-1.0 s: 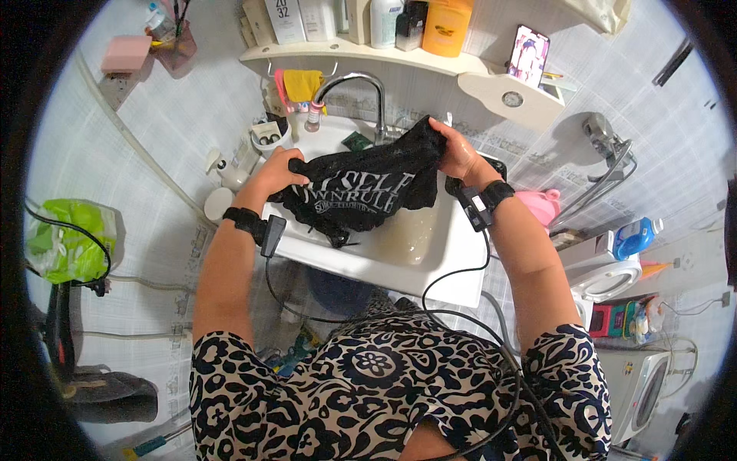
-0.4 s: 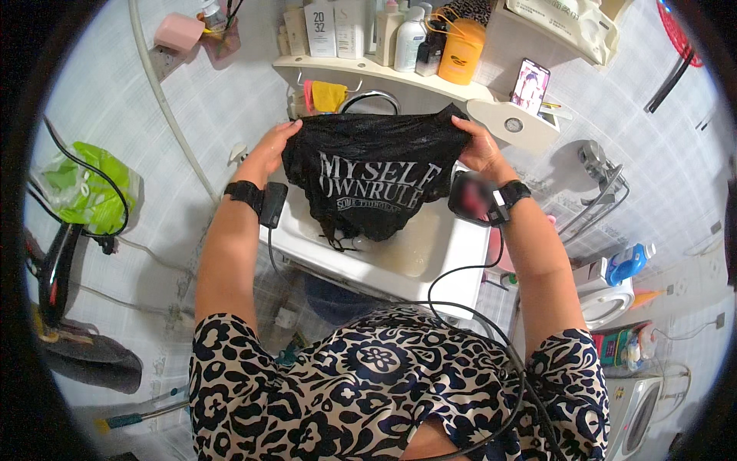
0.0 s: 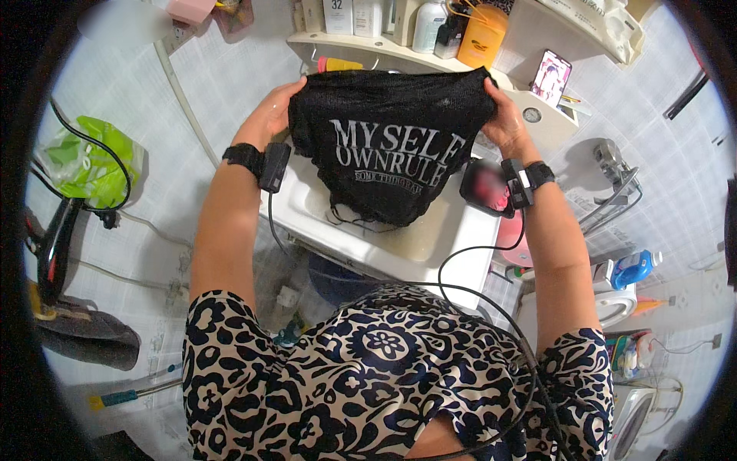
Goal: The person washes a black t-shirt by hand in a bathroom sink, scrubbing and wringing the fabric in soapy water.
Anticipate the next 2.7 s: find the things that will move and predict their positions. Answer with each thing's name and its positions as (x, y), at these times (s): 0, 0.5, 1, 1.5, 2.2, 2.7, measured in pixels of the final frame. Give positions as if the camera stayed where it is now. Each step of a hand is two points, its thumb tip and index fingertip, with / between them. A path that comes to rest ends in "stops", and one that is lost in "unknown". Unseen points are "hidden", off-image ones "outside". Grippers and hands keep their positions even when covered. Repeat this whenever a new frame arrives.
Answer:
black t-shirt with white lettering: (389, 141) (397, 124) (397, 121) (403, 160) (408, 169) (391, 178)
left hand: (305, 78)/(317, 86) (306, 58)/(312, 44) (272, 34)/(282, 25) (367, 114)/(371, 100) (393, 131)/(401, 134) (350, 137)/(355, 136)
right hand: (488, 80)/(472, 77) (516, 35)/(489, 30) (519, 37)/(492, 31) (428, 87)/(415, 89) (440, 182)/(427, 174) (431, 192)/(418, 198)

